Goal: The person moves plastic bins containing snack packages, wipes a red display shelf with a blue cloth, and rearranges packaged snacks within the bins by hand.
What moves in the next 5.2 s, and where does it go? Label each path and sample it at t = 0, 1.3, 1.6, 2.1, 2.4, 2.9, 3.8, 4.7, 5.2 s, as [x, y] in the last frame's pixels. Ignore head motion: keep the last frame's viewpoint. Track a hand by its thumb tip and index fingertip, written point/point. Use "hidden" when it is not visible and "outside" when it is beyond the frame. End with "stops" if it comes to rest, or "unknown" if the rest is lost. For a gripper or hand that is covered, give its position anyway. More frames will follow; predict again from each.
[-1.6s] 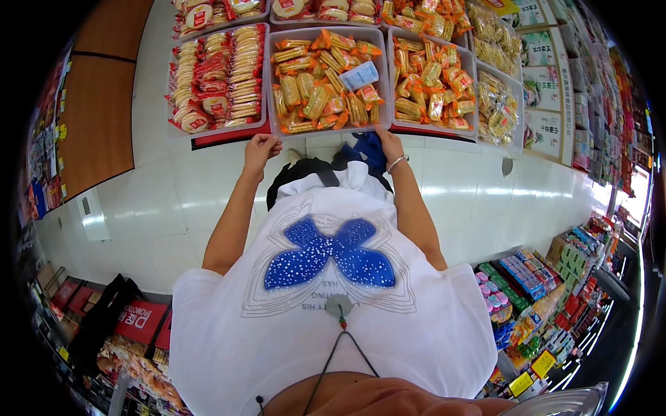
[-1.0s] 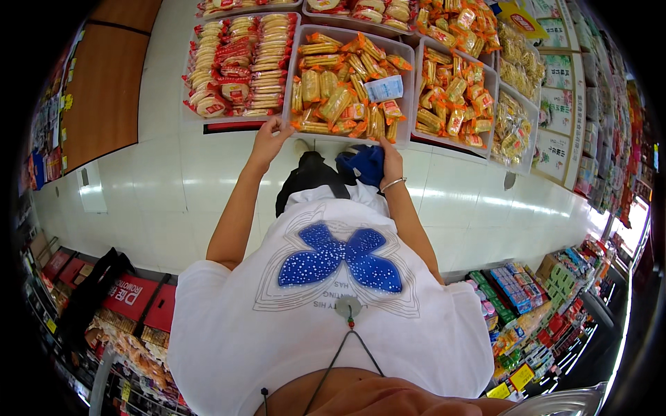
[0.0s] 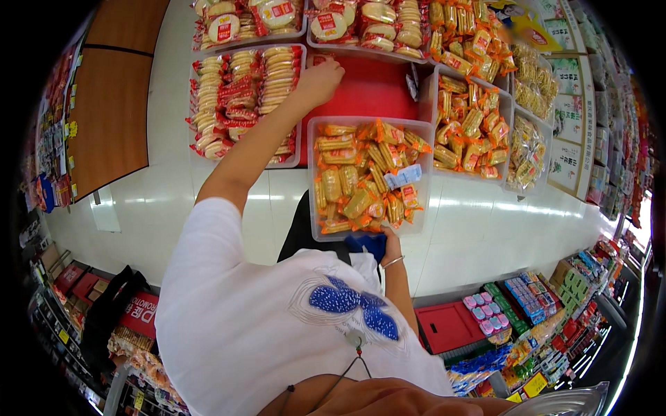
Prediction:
blue cloth: [366, 245] [410, 252] [416, 248] [417, 252] [411, 226] [420, 221] [406, 199] [176, 134] [197, 119]
clear bin of orange snack packs with a white label: [369, 177] [375, 176] [375, 180] [374, 187] [360, 181] [364, 109] [371, 107] stops
single round rice cracker packet: [317, 62] [235, 65] stops
left hand: [336, 80]/[338, 75] [336, 199]/[334, 196] [337, 211]/[339, 204] [338, 232]/[337, 219] [342, 235]/[337, 220] [372, 158]/[368, 157] [322, 184]/[332, 179] [180, 118]/[183, 116] [209, 112]/[211, 106]
right hand: [380, 227]/[368, 224] [414, 225]/[406, 224] [418, 222]/[411, 224] [417, 224]/[409, 224] [406, 194]/[402, 201] [423, 197]/[417, 197] [421, 173]/[410, 168] [246, 198]/[241, 198] [275, 255]/[269, 251]

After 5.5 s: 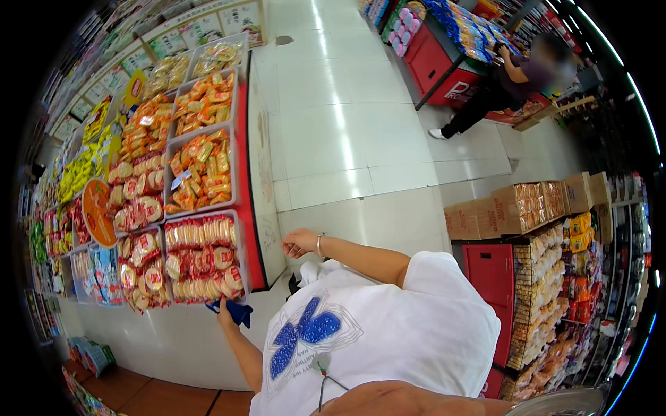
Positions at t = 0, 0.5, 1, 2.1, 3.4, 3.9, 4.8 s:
blue cloth: [234, 311] [245, 303] [242, 303] [237, 333] [200, 236] [251, 271] [261, 259]
clear bin of red-wrapped rice crackers in rows: [205, 258] [210, 256] [211, 260] [267, 245] [336, 236] [324, 243] [319, 247]
left hand: [225, 298]/[228, 301] [238, 292]/[239, 295] [232, 292]/[235, 294] [225, 320]/[230, 320] [211, 239]/[202, 228] [260, 274]/[260, 272] [259, 269]/[259, 260]
right hand: [284, 242]/[284, 247] [259, 260]/[261, 260] [252, 256]/[253, 251] [321, 248]/[316, 229] [393, 264]/[392, 250] [380, 264]/[380, 248] [376, 270]/[377, 250]

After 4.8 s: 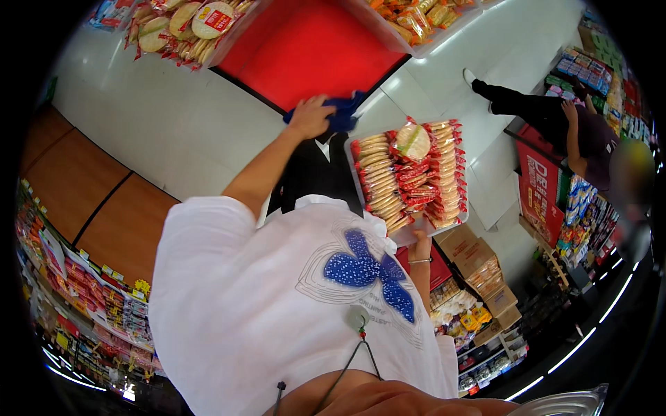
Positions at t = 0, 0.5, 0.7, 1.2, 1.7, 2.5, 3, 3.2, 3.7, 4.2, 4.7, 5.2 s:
blue cloth: [335, 112] [244, 173] [250, 186] [290, 164] [282, 147] [295, 176] [266, 200] [246, 215] [268, 164] [454, 129] [494, 29] outside
clear bin of red-wrapped rice crackers in rows: [410, 177] [333, 96] [315, 66] [303, 61] [307, 59] [307, 53] stops
left hand: [324, 119]/[332, 110] [235, 171]/[242, 165] [242, 187]/[246, 176] [279, 163]/[281, 153] [291, 139]/[282, 142] [264, 182]/[281, 165] [240, 207]/[251, 195] [222, 216]/[233, 205] [243, 187]/[273, 159] [470, 108]/[471, 95] [517, 35]/[506, 28] outside
right hand: [415, 230]/[424, 213] [382, 145]/[387, 123] [361, 107]/[363, 92] [366, 86]/[359, 84] [362, 89]/[357, 87] [386, 63]/[381, 74] [398, 72]/[377, 81] [367, 107]/[355, 116] [405, 137]/[396, 151] [486, 127]/[487, 110] [496, 68]/[499, 55] [507, 78]/[499, 78]

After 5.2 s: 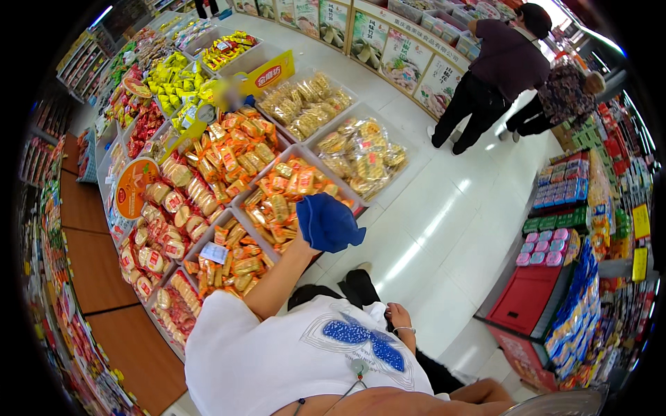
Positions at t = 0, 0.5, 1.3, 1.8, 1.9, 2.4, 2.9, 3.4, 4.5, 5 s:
blue cloth: [329, 222] [357, 175] [346, 170] [362, 187] [369, 176] [372, 172] [370, 172] [387, 170] [402, 222] [356, 192]
clear bin of wrapped round waffle biscuits: [362, 154] [362, 154] [362, 154] [362, 154] [363, 149] [360, 155] [361, 154] [363, 154] [403, 146] [450, 130]
left hand: [347, 216]/[342, 220] [373, 170]/[368, 164] [353, 164]/[346, 157] [354, 171]/[356, 174] [354, 165]/[359, 165] [362, 161]/[362, 159] [365, 164]/[366, 160] [392, 163]/[389, 158] [393, 216]/[392, 214] [356, 189]/[337, 198]
right hand: [392, 303]/[388, 304] [440, 238]/[435, 240] [413, 166]/[416, 168] [402, 159]/[399, 148] [395, 156]/[391, 144] [390, 155]/[385, 153] [392, 157]/[389, 153] [390, 155]/[387, 153] [427, 135]/[414, 127] [487, 147]/[486, 139]

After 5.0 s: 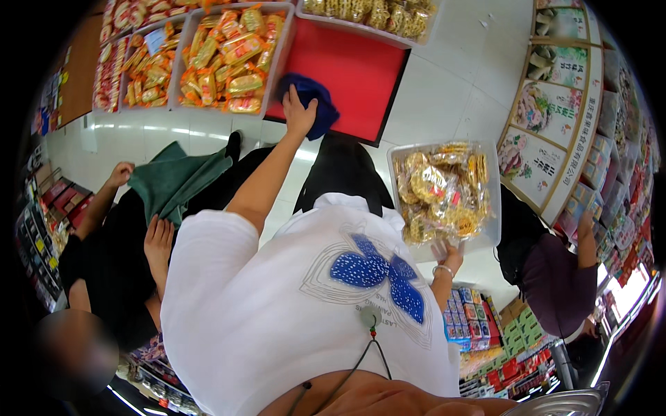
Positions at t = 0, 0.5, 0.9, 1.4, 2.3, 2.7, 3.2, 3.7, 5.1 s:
blue cloth: [311, 102] [358, 103] [328, 64] [329, 82] [355, 113] [332, 124] [305, 149] [301, 164] [305, 148]
clear bin of wrapped round waffle biscuits: [443, 196] [437, 221] [430, 213] [444, 196] [443, 191] [437, 183] [416, 147] [336, 89] [336, 79]
left hand: [313, 100]/[292, 87] [368, 118]/[377, 98] [346, 74]/[345, 55] [329, 90]/[331, 70] [364, 139]/[375, 127] [314, 117]/[325, 118] [294, 151]/[301, 156] [296, 148]/[302, 151] [294, 125]/[298, 126]
right hand: [447, 246]/[463, 241] [427, 278]/[440, 275] [430, 268]/[445, 265] [450, 252]/[465, 246] [452, 246]/[466, 239] [453, 237]/[467, 226] [466, 193]/[475, 173] [400, 113]/[410, 98] [386, 118]/[396, 101]

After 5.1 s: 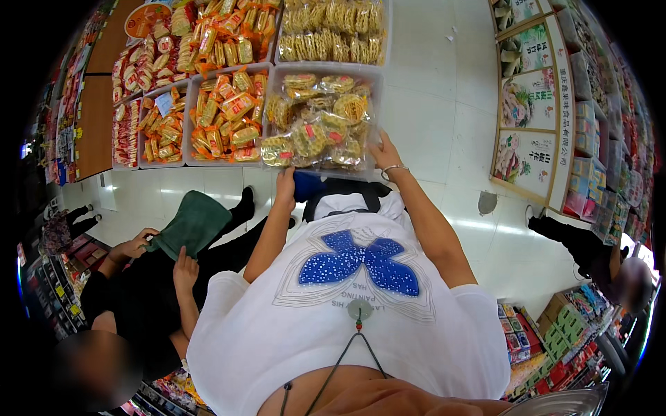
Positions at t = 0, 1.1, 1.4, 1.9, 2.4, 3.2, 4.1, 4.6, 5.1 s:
blue cloth: [306, 185] [277, 188] [323, 170] [454, 127] [484, 65] [533, 17] outside outside [557, 3]
clear bin of wrapped round waffle biscuits: [321, 120] [311, 108] [311, 108] [311, 108] [311, 108] hidden hidden hidden hidden
clear bin of small brown and yellow snack packs: hidden [593, 82] [593, 82] [593, 82] [593, 82] [593, 82] [575, 40] [568, 43] [580, 36]
left hand: [293, 166]/[297, 167] [263, 169]/[250, 166] [309, 147]/[310, 145] [449, 101]/[464, 108] [497, 79]/[499, 64] [535, 24]/[543, 28] outside outside [561, 8]/[559, 8]
right hand: [370, 145]/[376, 128] [428, 193]/[422, 193] [441, 223]/[436, 223] [480, 218]/[464, 217] [477, 177]/[473, 178] [541, 107]/[534, 106] [572, 50]/[569, 52] [572, 58]/[568, 60] [579, 50]/[579, 54]

